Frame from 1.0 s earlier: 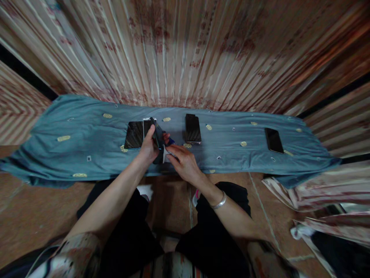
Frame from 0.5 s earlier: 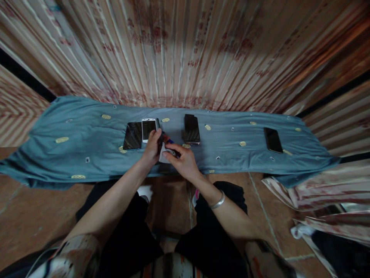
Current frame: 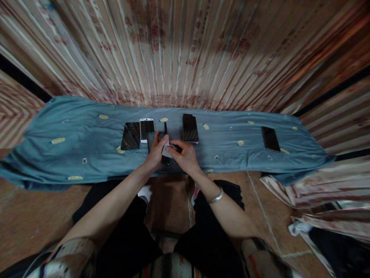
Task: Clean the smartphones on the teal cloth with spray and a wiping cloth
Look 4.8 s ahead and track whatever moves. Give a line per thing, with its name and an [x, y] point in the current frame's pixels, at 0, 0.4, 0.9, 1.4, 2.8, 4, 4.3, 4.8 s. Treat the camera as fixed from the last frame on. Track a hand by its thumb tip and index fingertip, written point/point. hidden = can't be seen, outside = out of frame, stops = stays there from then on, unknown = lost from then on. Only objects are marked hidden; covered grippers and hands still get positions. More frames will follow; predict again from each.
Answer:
dark blue smartphone: [166, 141] [168, 141] [172, 142] [175, 145] [170, 147] [164, 144] [160, 142] [156, 138]
small white wiping cloth: [168, 150] [171, 147] [176, 141] [179, 137] [181, 137] [174, 143] [171, 148] [171, 155]
left hand: [168, 135]/[162, 131] [170, 136]/[164, 130] [183, 150]/[171, 132] [183, 149]/[176, 134] [168, 134]/[177, 139] [158, 129]/[166, 133] [152, 126]/[165, 130] [143, 121]/[160, 128]
right hand: [166, 148]/[165, 144] [169, 144]/[167, 142] [174, 137]/[174, 136] [177, 133]/[178, 130] [181, 134]/[178, 130] [172, 141]/[169, 138] [171, 147]/[167, 146] [170, 155]/[165, 151]

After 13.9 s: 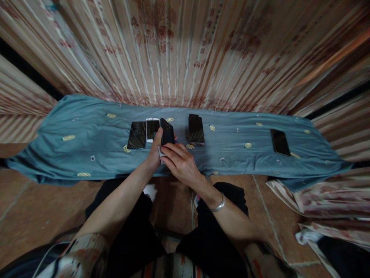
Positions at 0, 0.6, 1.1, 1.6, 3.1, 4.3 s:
dark blue smartphone: [167, 135] [164, 136] [161, 135] [166, 139] [177, 148] [178, 153]
small white wiping cloth: [161, 154] [168, 154] [174, 156] [176, 152] [187, 141] [187, 138]
left hand: [160, 129]/[172, 135] [155, 124]/[167, 127] [152, 122]/[165, 125] [159, 124]/[171, 129] [176, 136]/[182, 136] [180, 142]/[182, 140]
right hand: [161, 157]/[157, 150] [168, 158]/[164, 150] [171, 153]/[169, 150] [173, 149]/[173, 147] [185, 136]/[185, 135] [189, 138]/[183, 132]

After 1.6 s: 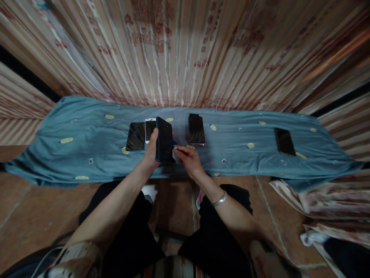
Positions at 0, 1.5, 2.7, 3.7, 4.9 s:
dark blue smartphone: [165, 141] [176, 150] [178, 154] [173, 150] [170, 151]
small white wiping cloth: [175, 154] [187, 142] [186, 139] [181, 140] [173, 140]
left hand: [157, 125]/[170, 130] [175, 138]/[181, 137] [179, 144]/[182, 141] [169, 140]/[180, 143] [166, 139]/[174, 140]
right hand: [172, 151]/[172, 149] [185, 138]/[184, 136] [189, 139]/[182, 133] [185, 142]/[177, 133] [178, 145]/[169, 136]

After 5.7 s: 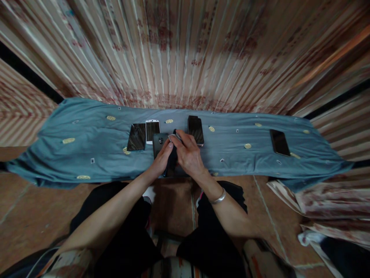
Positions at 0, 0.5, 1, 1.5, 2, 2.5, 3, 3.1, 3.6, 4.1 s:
small white wiping cloth: [176, 137] [180, 137] [183, 140] [184, 140] [179, 143] [175, 145] stops
left hand: [172, 143]/[176, 137] [178, 146]/[176, 139] [171, 140]/[178, 139] [167, 137]/[180, 141] [164, 134]/[176, 143] stops
right hand: [178, 144]/[169, 137] [184, 139]/[176, 129] [184, 138]/[179, 132] [182, 136]/[180, 133] [177, 140]/[174, 140] [178, 146]/[171, 139] [179, 146]/[171, 139] [179, 146]/[170, 139] [179, 146]/[171, 138] [178, 147]/[167, 139]

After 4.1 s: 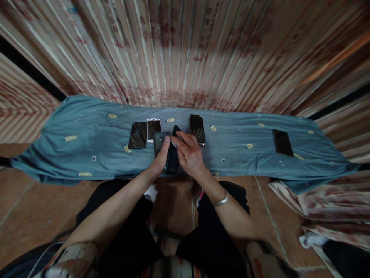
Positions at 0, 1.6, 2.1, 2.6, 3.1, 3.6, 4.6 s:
dark blue smartphone: [173, 150] [167, 137] [164, 139] [164, 139] [171, 142] [176, 148] [181, 152]
small white wiping cloth: [174, 141] [165, 158] [168, 157] [171, 156] [174, 155] [177, 148] [187, 137]
left hand: [169, 138]/[178, 139] [162, 133]/[174, 135] [155, 127]/[170, 133] [154, 128]/[169, 128] [163, 132]/[179, 134] [171, 137]/[182, 140] [182, 141]/[184, 136]
right hand: [178, 146]/[168, 138] [172, 160]/[159, 158] [176, 162]/[164, 164] [182, 161]/[171, 163] [179, 158]/[168, 152] [183, 154]/[172, 144] [190, 139]/[184, 128]

